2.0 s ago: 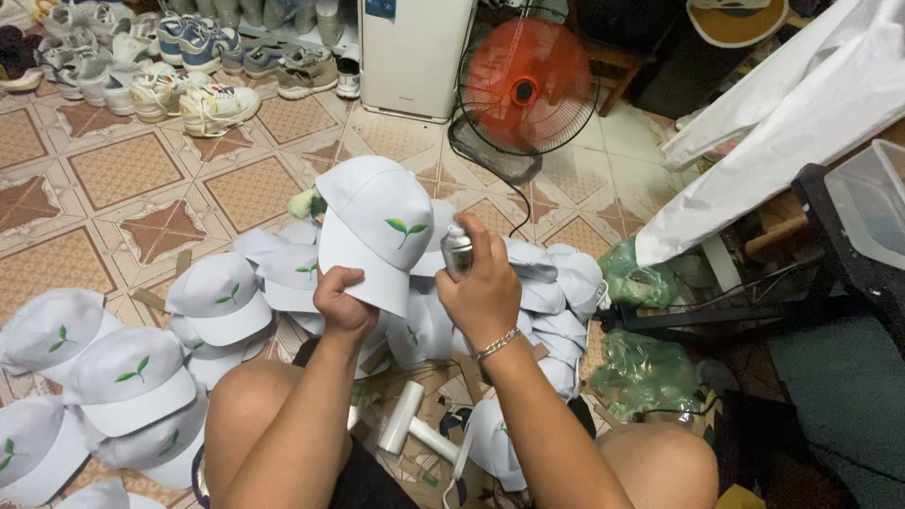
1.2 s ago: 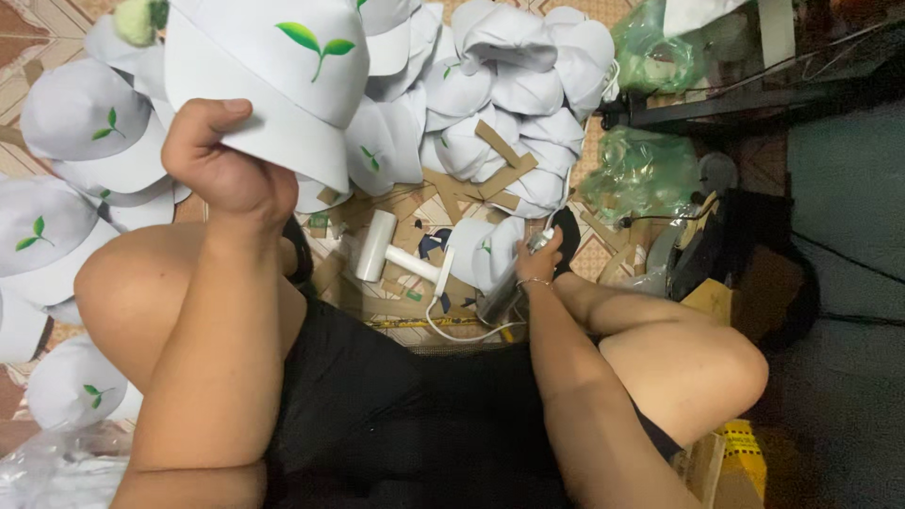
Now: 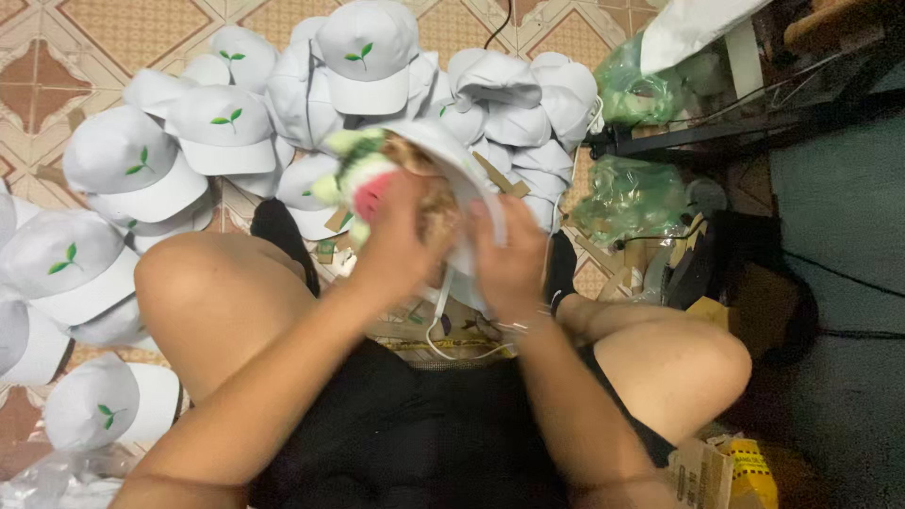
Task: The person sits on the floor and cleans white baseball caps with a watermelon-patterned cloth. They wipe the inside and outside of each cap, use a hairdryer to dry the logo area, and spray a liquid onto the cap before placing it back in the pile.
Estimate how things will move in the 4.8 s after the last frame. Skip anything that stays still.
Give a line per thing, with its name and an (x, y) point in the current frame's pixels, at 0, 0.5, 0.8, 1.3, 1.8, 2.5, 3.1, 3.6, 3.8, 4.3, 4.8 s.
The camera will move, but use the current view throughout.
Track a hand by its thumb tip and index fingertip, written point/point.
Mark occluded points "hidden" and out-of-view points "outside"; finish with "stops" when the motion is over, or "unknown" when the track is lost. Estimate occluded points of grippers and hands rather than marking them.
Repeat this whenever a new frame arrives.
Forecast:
white cap with sprout logo: (455, 191) (504, 385) (478, 369) (475, 222) (276, 224) (296, 225) (391, 220) (505, 314) (507, 312) (519, 325) (521, 319)
watermelon plush toy: (362, 181) (349, 398) (274, 419) outside (320, 427) stops
green patterned cloth: hidden hidden (471, 458) outside (372, 482) stops
brown patterned cloth: (428, 191) (465, 400) (420, 432) (319, 441) (425, 421) stops
brown cardboard strip: hidden hidden hidden hidden hidden (429, 205) (541, 177) (476, 293) (488, 320) (497, 340) (506, 363)
left hand: (457, 227)/(441, 190) (481, 467)/(472, 382) (415, 495)/(389, 455) (335, 480)/(322, 410) (288, 298)/(313, 305) (305, 288)/(311, 288) (364, 299)/(377, 308) (439, 377)/(434, 364) (441, 376)/(429, 365) (450, 355)/(430, 317) (488, 333)/(471, 245)
right hand: (473, 204)/(476, 198) (543, 364)/(521, 362) (517, 352)/(505, 351) (551, 270)/(547, 249) (414, 306)/(396, 285) (434, 215)/(439, 205) (537, 188)/(541, 176) (484, 298)/(480, 270) (476, 309)/(475, 292) (480, 337)/(476, 317) (482, 391)/(497, 309)

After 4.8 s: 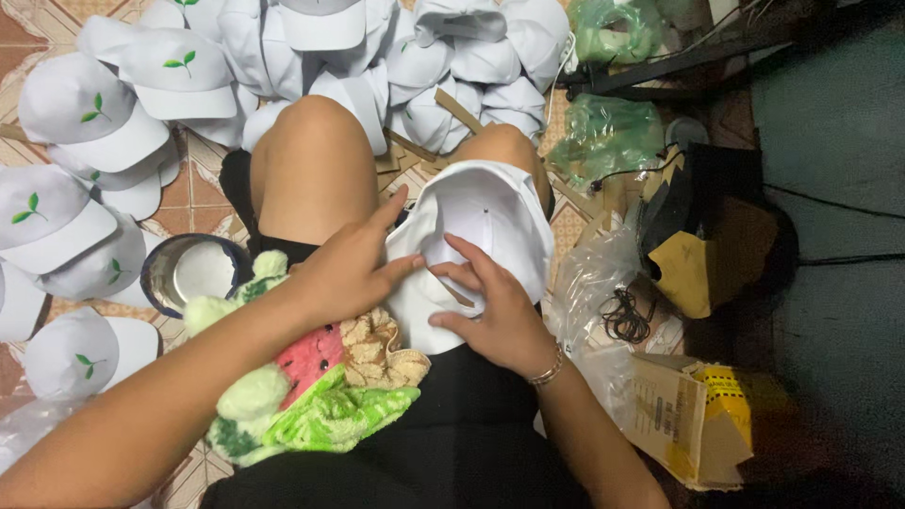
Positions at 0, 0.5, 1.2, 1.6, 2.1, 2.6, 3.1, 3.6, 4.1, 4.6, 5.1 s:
white cap with sprout logo: (467, 247) (468, 248) (467, 245) (465, 245) (441, 163) (436, 211) (432, 218) (417, 243) (416, 227) (416, 221) (412, 237)
brown cardboard strip: (455, 293) (445, 280) (434, 265) (437, 275) (439, 204) (426, 240) (424, 246) (419, 246) hidden hidden hidden
left hand: (431, 258)/(412, 173) (410, 262)/(405, 192) (422, 261)/(414, 177) (419, 262)/(412, 183) (396, 205)/(381, 181) (386, 230)/(374, 209) (387, 208)/(352, 127) (354, 255)/(379, 236) (422, 282)/(413, 225) (461, 273)/(452, 203) (366, 216)/(370, 152)
right hand: (433, 320)/(446, 241) (441, 286)/(455, 235) (436, 281)/(434, 256) (437, 284)/(426, 265) (486, 244)/(546, 206) (469, 242)/(474, 240) (471, 185)/(496, 145) (493, 252)/(450, 233) (425, 280)/(419, 238) (476, 244)/(492, 203) (512, 266)/(561, 212)

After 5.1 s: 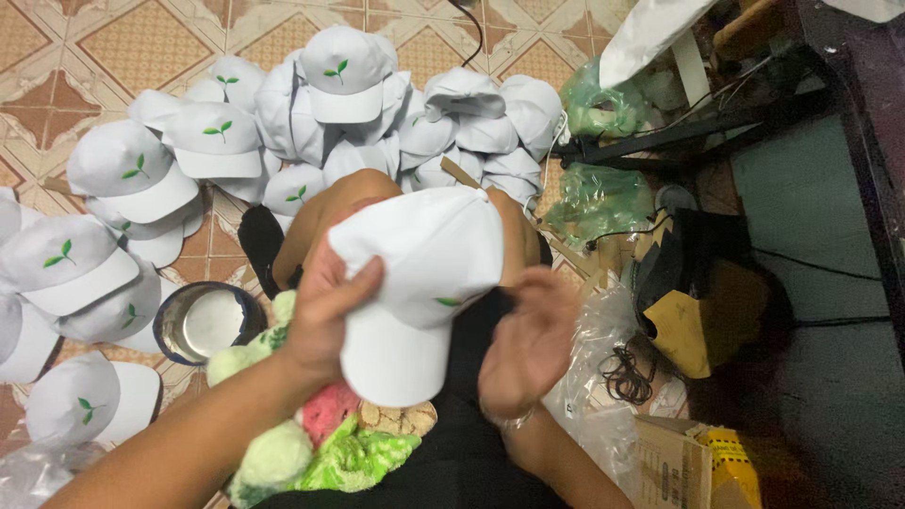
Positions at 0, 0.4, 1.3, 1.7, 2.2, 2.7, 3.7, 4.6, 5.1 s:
white cap with sprout logo: (417, 283) (409, 326) (430, 327) (522, 196) (483, 140) (487, 155) stops
white cap with sprout logo: (362, 156) (362, 156) (362, 156) (362, 156) (362, 156) (339, 130) (337, 232) (315, 347) (334, 351)
watermelon plush toy: (294, 417) (294, 417) (294, 417) (294, 417) (294, 417) (294, 417) (294, 417) (509, 294) (405, 267)
left hand: (379, 263)/(382, 209) (337, 252)/(385, 247) (376, 272)/(431, 273) (356, 287)/(382, 266) (271, 160)/(275, 154) (284, 159)/(281, 152) (327, 208)/(322, 181) (336, 249)/(339, 236) (347, 286)/(338, 264)
right hand: (508, 308)/(550, 259) (522, 284)/(471, 259) (534, 274)/(489, 267) (614, 221)/(587, 191) (524, 163)/(510, 156) (368, 186)/(374, 181) (432, 278)/(455, 240) (437, 344)/(443, 281) (398, 335)/(392, 285)

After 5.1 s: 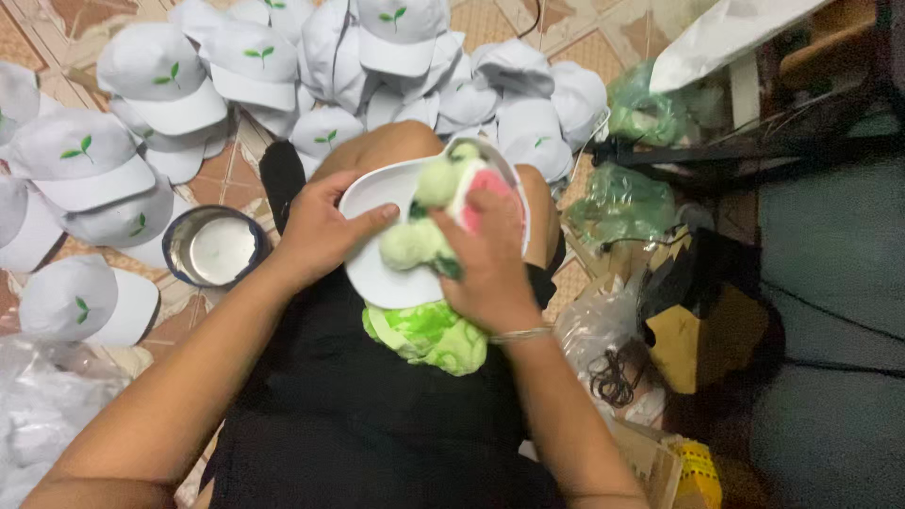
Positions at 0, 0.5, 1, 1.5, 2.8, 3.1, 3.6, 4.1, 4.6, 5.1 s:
white cap with sprout logo: (424, 226) (425, 247) (418, 287) (436, 265) (441, 254) (457, 260) (362, 198) (412, 261) (421, 300) (407, 296)
watermelon plush toy: (455, 205) (469, 215) (444, 242) (480, 202) (485, 214) (491, 219) (403, 122) (478, 201) (499, 248) (483, 242)
green patterned cloth: (424, 336) (489, 340) (564, 216) (433, 246) (458, 255) (438, 233) (360, 174) (429, 240) hidden hidden
brown patterned cloth: (349, 308) (349, 308) (349, 308) (349, 308) hidden hidden (449, 308) (612, 305) (428, 282) (420, 273)
left hand: (394, 213)/(387, 193) (395, 240)/(393, 216) (404, 276)/(394, 239) (400, 272)/(404, 218) (404, 293)/(400, 275) (415, 318)/(403, 345) (358, 257)/(380, 261) (393, 315)/(405, 315) (388, 287)/(396, 271) (379, 310)/(392, 256)
right hand: (432, 271)/(441, 219) (550, 337)/(554, 309) (497, 260)/(481, 242) (438, 270)/(441, 231) (491, 284)/(501, 260) (442, 282)/(430, 278) (459, 313)/(505, 286) (652, 351)/(628, 279) (426, 332)/(431, 260) (422, 312)/(410, 275)

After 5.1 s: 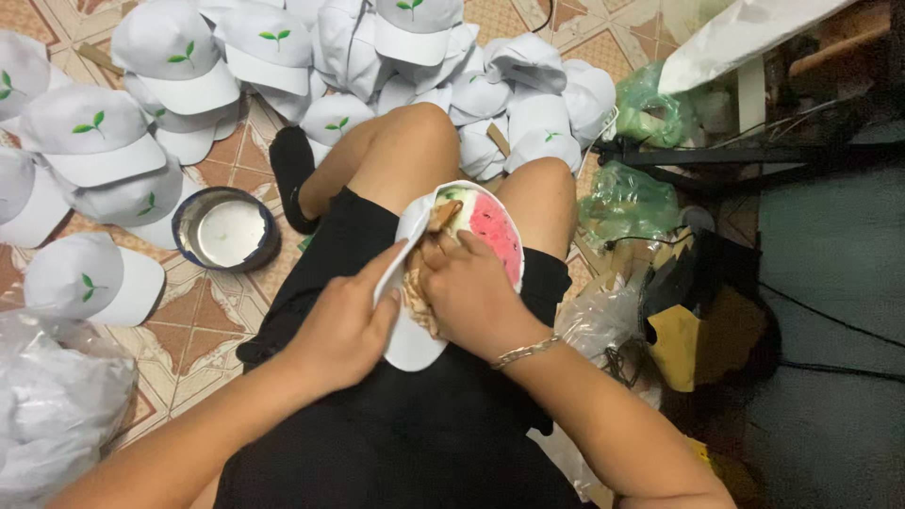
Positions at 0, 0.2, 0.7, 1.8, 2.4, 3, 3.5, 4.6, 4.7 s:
white cap with sprout logo: (441, 273) (445, 269) (442, 269) (467, 248) (439, 251) (464, 307) (469, 237) (456, 299) (466, 307)
watermelon plush toy: (491, 233) (494, 229) (494, 242) (452, 351) (499, 286) (466, 303) (440, 316) hidden hidden
brown patterned cloth: (427, 262) (442, 254) (441, 259) (480, 273) (484, 258) (480, 260) (477, 262) hidden hidden
left hand: (391, 295)/(404, 242) (399, 298)/(417, 241) (410, 325)/(390, 356) (431, 308)/(414, 310) (416, 302)/(402, 316) (422, 290)/(417, 257) (433, 259)/(418, 236) (424, 326)/(446, 303) (429, 320)/(451, 300)
right hand: (430, 300)/(419, 263) (420, 290)/(420, 262) (440, 320)/(429, 311) (459, 322)/(464, 298) (402, 305)/(411, 303) (495, 301)/(526, 258) (487, 285)/(530, 265) (492, 297)/(512, 253) (481, 301)/(500, 258)

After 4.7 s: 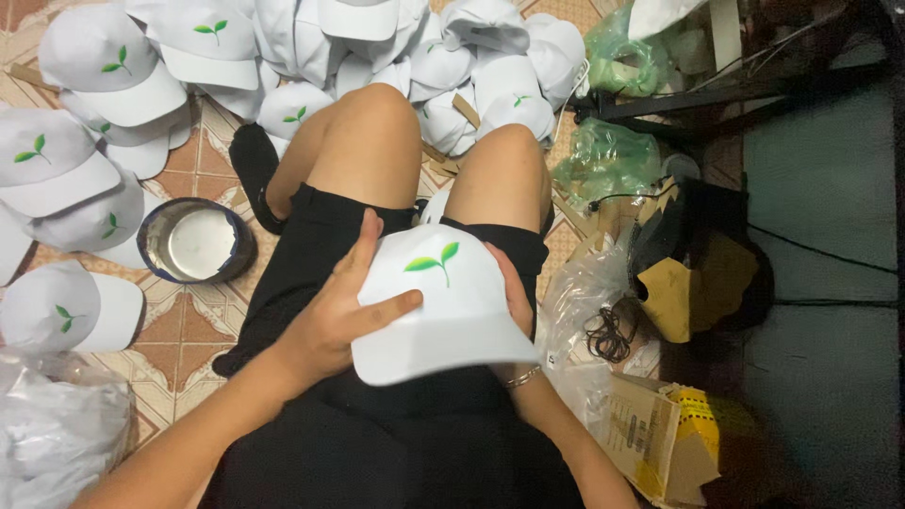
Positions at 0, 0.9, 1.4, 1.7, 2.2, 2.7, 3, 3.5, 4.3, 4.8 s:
white cap with sprout logo: (440, 300) (454, 248) (432, 232) (435, 240) (448, 276) (469, 212) (436, 119) (349, 27) outside (405, 15)
brown patterned cloth: hidden (466, 268) (477, 245) (489, 253) hidden hidden hidden hidden hidden hidden
white handheld dryer: hidden hidden hidden hidden hidden hidden hidden (381, 248) (483, 168) (582, 137)
left hand: (401, 319)/(420, 296) (409, 263)/(419, 210) (407, 283)/(422, 219) (404, 289)/(437, 232) (383, 290)/(415, 248) (427, 298)/(448, 237) (400, 156)/(408, 126) (299, 2)/outside (368, 67)/(369, 26) (395, 90)/(403, 36)
right hand: (456, 291)/(472, 245) (463, 304)/(478, 286) (421, 275)/(415, 267) (429, 279)/(435, 274) (487, 266)/(498, 221) (533, 207)/(560, 166) (489, 187)/(524, 91) (410, 262)/(416, 251) (470, 188)/(482, 173) (549, 134)/(551, 137)

